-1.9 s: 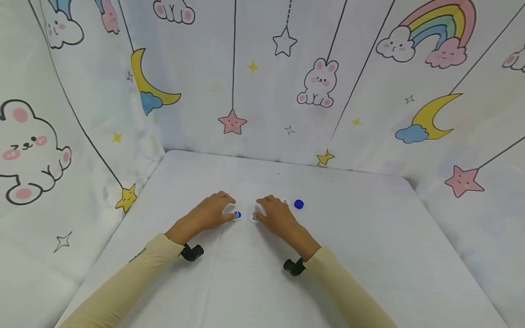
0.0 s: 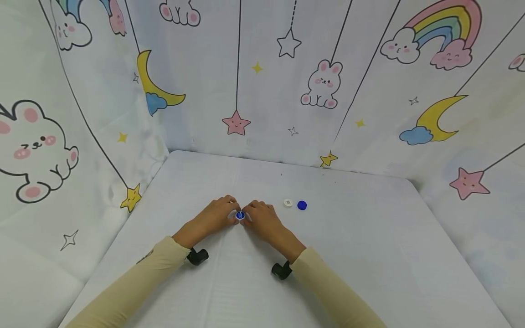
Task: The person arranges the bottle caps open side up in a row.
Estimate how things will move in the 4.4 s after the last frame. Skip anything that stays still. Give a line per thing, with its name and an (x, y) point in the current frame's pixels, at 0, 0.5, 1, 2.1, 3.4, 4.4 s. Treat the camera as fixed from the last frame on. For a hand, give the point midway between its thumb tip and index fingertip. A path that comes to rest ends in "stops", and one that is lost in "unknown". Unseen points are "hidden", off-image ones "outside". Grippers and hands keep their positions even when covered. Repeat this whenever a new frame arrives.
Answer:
left hand: (240, 217) (241, 213) (244, 213) (239, 206) (241, 214) (241, 216)

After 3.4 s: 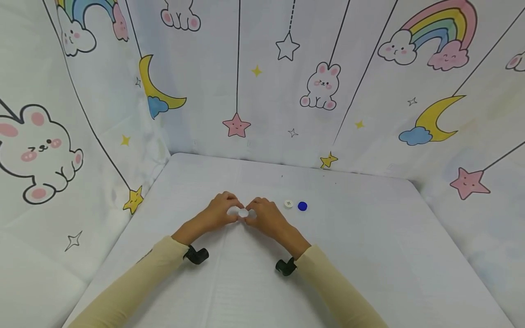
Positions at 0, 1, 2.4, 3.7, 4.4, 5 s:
left hand: (242, 215) (241, 217) (259, 220) (260, 221) (262, 217) (263, 216)
right hand: (245, 216) (243, 218) (264, 222) (261, 222) (264, 219) (265, 217)

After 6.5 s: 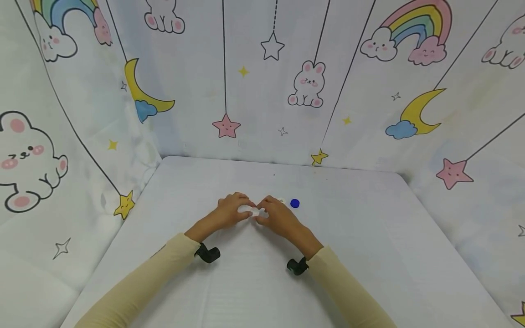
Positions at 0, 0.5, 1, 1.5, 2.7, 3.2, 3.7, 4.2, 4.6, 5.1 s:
left hand: (254, 212) (253, 216) (254, 217) (254, 218) (276, 203) (280, 201) stops
right hand: (256, 215) (255, 217) (256, 220) (255, 220) (281, 204) stops

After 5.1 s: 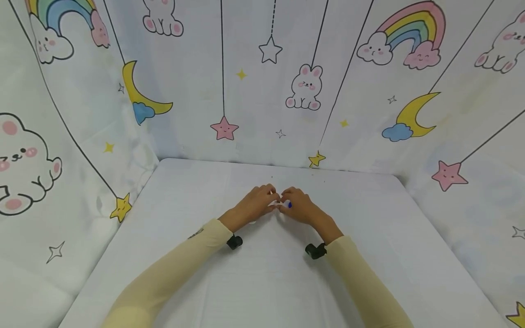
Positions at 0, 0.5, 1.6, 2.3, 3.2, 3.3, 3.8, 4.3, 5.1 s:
white bottle cap: (278, 203) (277, 203) (274, 205) (273, 212) (271, 219) stops
left hand: (279, 206) (277, 205) (272, 205) (273, 213) (271, 222) (271, 222) (270, 221) (270, 218) (288, 205)
right hand: (281, 207) (278, 205) (276, 209) (277, 215) (273, 223) (273, 223) (273, 224) (278, 220) (296, 207)

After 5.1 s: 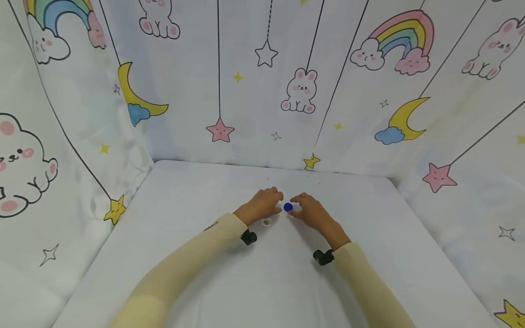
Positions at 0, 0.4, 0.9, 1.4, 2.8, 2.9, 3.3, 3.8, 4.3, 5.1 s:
dark blue bottle cap: (288, 207) (288, 207) (289, 206) (289, 207) (287, 208) (287, 208) (287, 211) (286, 206) (285, 210) (284, 219)
left hand: (283, 207) (289, 207) (289, 209) (289, 209) (290, 210) (290, 211) (289, 212) (286, 207) (284, 210) (284, 222)
right hand: (291, 209) (292, 209) (292, 210) (292, 210) (290, 213) (291, 213) (290, 212) (287, 211) (287, 214) (286, 224)

